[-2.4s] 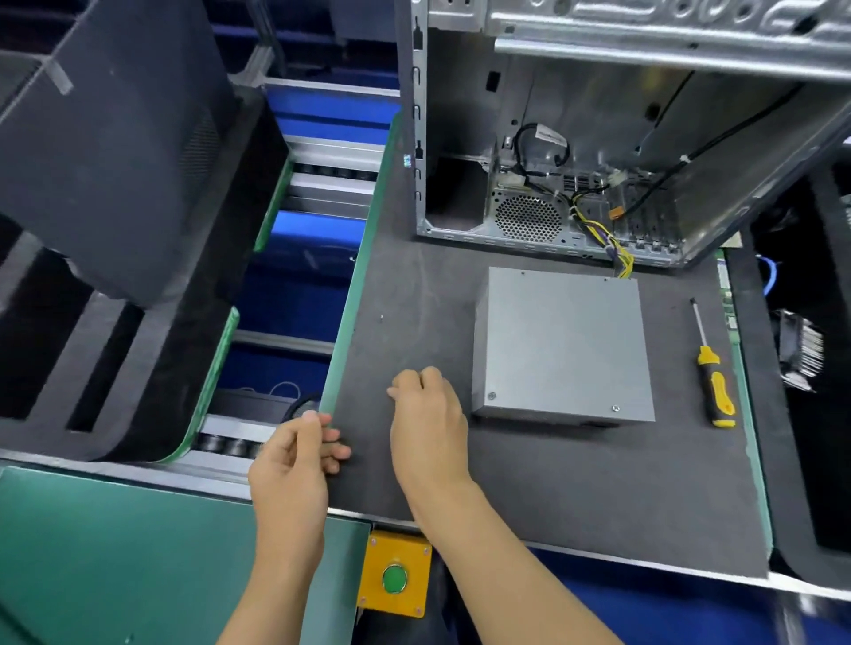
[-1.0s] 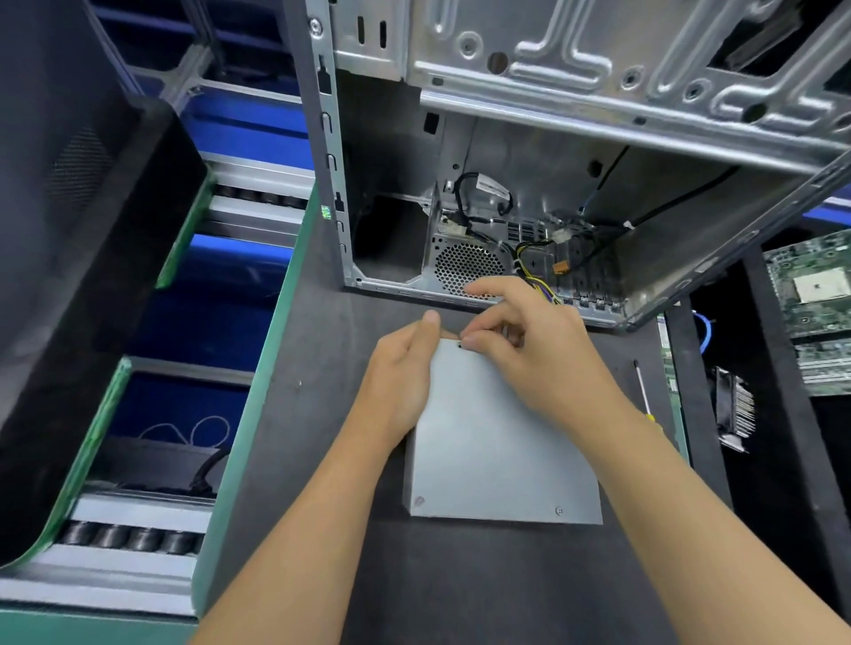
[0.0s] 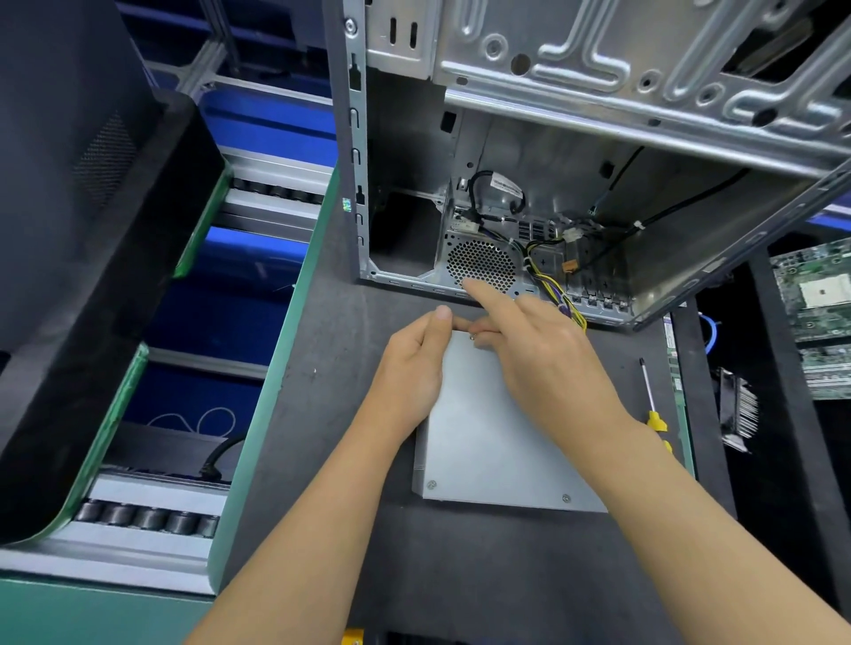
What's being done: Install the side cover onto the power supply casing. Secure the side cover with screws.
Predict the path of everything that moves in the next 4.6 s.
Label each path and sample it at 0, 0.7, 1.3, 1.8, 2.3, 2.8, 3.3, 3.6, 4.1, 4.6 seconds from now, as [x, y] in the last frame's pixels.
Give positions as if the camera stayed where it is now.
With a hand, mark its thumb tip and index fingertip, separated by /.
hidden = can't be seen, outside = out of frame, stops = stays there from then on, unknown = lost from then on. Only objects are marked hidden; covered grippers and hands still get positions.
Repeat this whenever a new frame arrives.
yellow and black screwdriver: [656, 420] [662, 437] [771, 313] [604, 290] [600, 286] [602, 299] [595, 305] [584, 299] [550, 336] [533, 361]
small silver screw: hidden hidden hidden [490, 335] [491, 336] [491, 336] [496, 359] [499, 372] stops
left hand: [445, 305]/[480, 331] [472, 331]/[485, 329] [472, 331]/[483, 327] [470, 334]/[482, 328] [465, 334]/[482, 329] [465, 331]/[484, 331] [461, 332]/[483, 328] [460, 333]/[484, 330] [456, 338]/[483, 330] [454, 340]/[480, 331]
right hand: [492, 334]/[471, 282] [635, 481]/[683, 480] outside/[847, 286] [640, 255]/[633, 248] [627, 251]/[627, 241] [633, 268]/[635, 257] [584, 287]/[588, 260] [570, 278]/[579, 253] [502, 348]/[505, 332] [484, 378]/[496, 368]

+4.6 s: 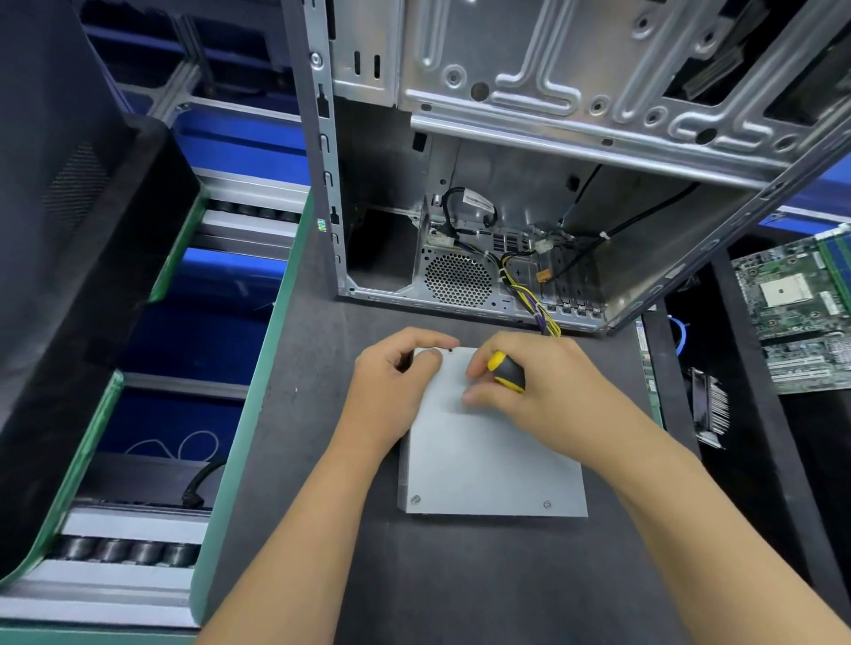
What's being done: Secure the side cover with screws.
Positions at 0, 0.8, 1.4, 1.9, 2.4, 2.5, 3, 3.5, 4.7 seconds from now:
yellow and black screwdriver: [507, 371] [480, 337] [508, 326] [605, 330] [559, 329] [550, 332] [548, 341] [537, 320] [475, 297]
small silver screw: [474, 384] [474, 384] [474, 384] [467, 365] [460, 349] [458, 349] [457, 350] [460, 348] [441, 355]
left hand: [433, 353]/[458, 344] [438, 352]/[451, 346] [436, 352]/[451, 345] [450, 334]/[448, 353] [449, 334]/[450, 350] [449, 335]/[449, 351] [451, 335]/[449, 353] [447, 337]/[449, 354] [435, 339]/[453, 341]
right hand: [463, 390]/[474, 379] [438, 353]/[451, 349] [469, 333]/[468, 330] [643, 221]/[634, 272] [637, 276]/[616, 311] [624, 284]/[607, 316] [625, 294]/[599, 322] [608, 254]/[583, 295] [448, 276]/[473, 259]

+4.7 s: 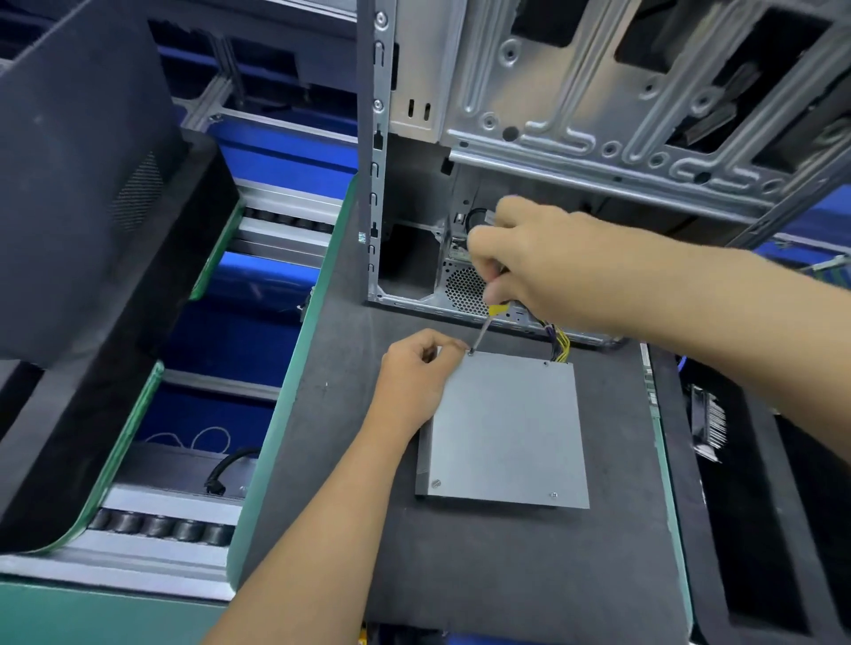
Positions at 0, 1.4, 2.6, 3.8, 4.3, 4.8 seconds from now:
yellow and black screwdriver: [499, 306] [501, 302] [505, 313] [496, 319] [574, 408] [537, 443]
left hand: [456, 344]/[473, 345] [454, 346]/[469, 352] [457, 344]/[472, 355] [427, 479]/[436, 456] [437, 490]/[436, 469] [433, 486]/[438, 472]
right hand: [476, 287]/[498, 274] [491, 300]/[509, 283] [507, 300]/[509, 292] [474, 297]/[503, 288] [610, 344]/[631, 394] [568, 390]/[581, 432]

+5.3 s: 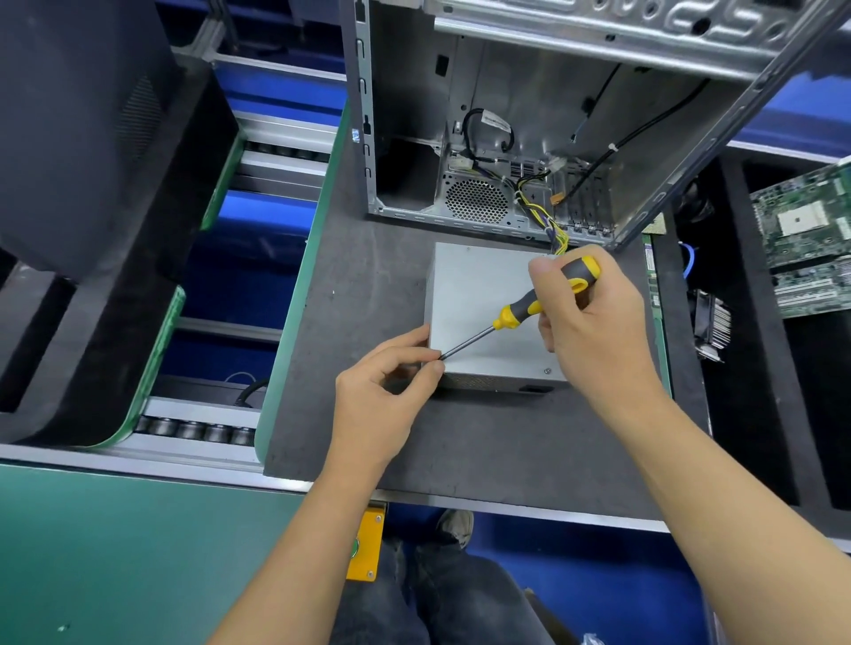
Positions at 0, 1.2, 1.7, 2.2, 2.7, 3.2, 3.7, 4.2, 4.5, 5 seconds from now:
yellow and black screwdriver: [521, 310] [522, 316] [536, 318] [545, 320] [546, 321] [525, 321] [505, 307] [465, 314] [458, 321] [452, 314]
small silver screw: [440, 358] [412, 342] [430, 339] [448, 355] [446, 357] [436, 362] stops
left hand: [434, 366]/[438, 352] [405, 351]/[416, 336] [432, 349]/[431, 327] [442, 363]/[448, 341] [435, 377]/[413, 329] [430, 369]/[430, 356] [429, 370]/[431, 362] [432, 370]/[433, 362] stops
right hand: [537, 256]/[551, 288] [557, 270]/[555, 292] [564, 273]/[563, 304] [552, 274]/[574, 304] [561, 276]/[583, 305] [526, 278]/[562, 305] [477, 290]/[528, 266] [436, 274]/[480, 274] [429, 300]/[467, 287] [446, 294]/[451, 283]

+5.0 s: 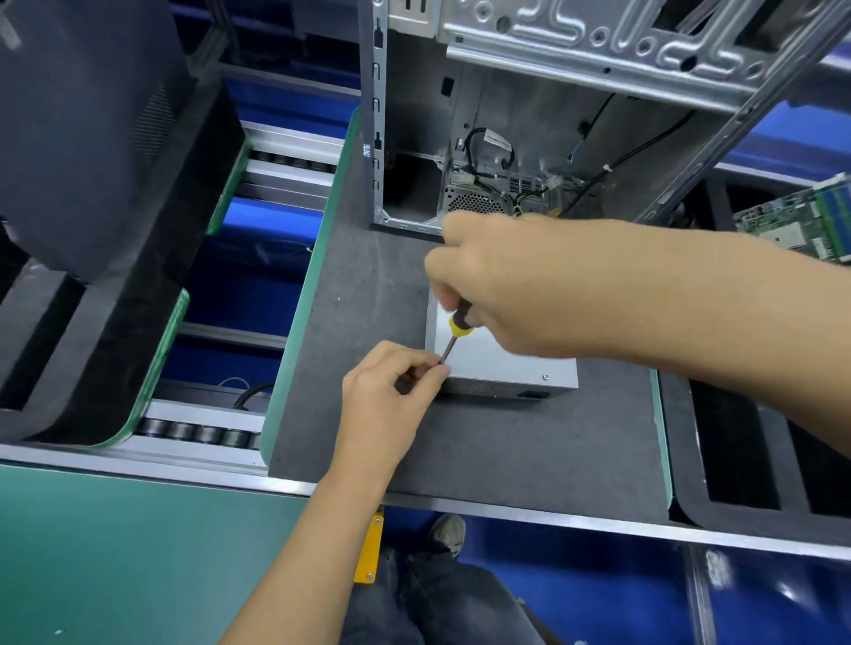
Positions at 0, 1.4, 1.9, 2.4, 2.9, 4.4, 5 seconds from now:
yellow and black screwdriver: [461, 321] [452, 314] [476, 320] [482, 316] [646, 315] [636, 329] hidden
left hand: [437, 368]/[437, 365] [475, 338]/[474, 311] [485, 338]/[481, 305] [471, 337]/[473, 321] [536, 379]/[533, 370] [540, 373]/[542, 376] [520, 380]/[548, 390]
right hand: [456, 301]/[461, 292] [445, 273]/[496, 274] [461, 259]/[533, 268] [434, 308]/[504, 296] [678, 271]/[695, 271] [574, 329]/[645, 307] [600, 323]/[588, 294]

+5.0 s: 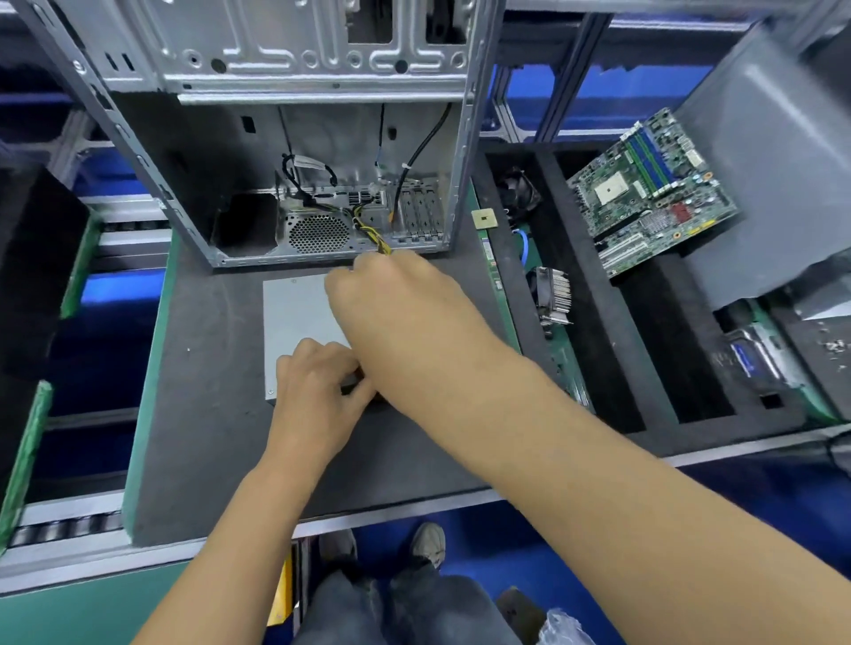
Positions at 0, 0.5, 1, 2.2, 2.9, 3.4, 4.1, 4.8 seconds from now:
yellow and black screwdriver: hidden hidden hidden [375, 342] [380, 340] [468, 354] [423, 371] [423, 371]
right hand: [356, 313]/[341, 290] [347, 293]/[332, 286] [329, 280]/[329, 269] [334, 307]/[393, 300] [375, 305]/[381, 288] [471, 362]/[484, 380] [587, 387]/[577, 389] [416, 333]/[409, 329]

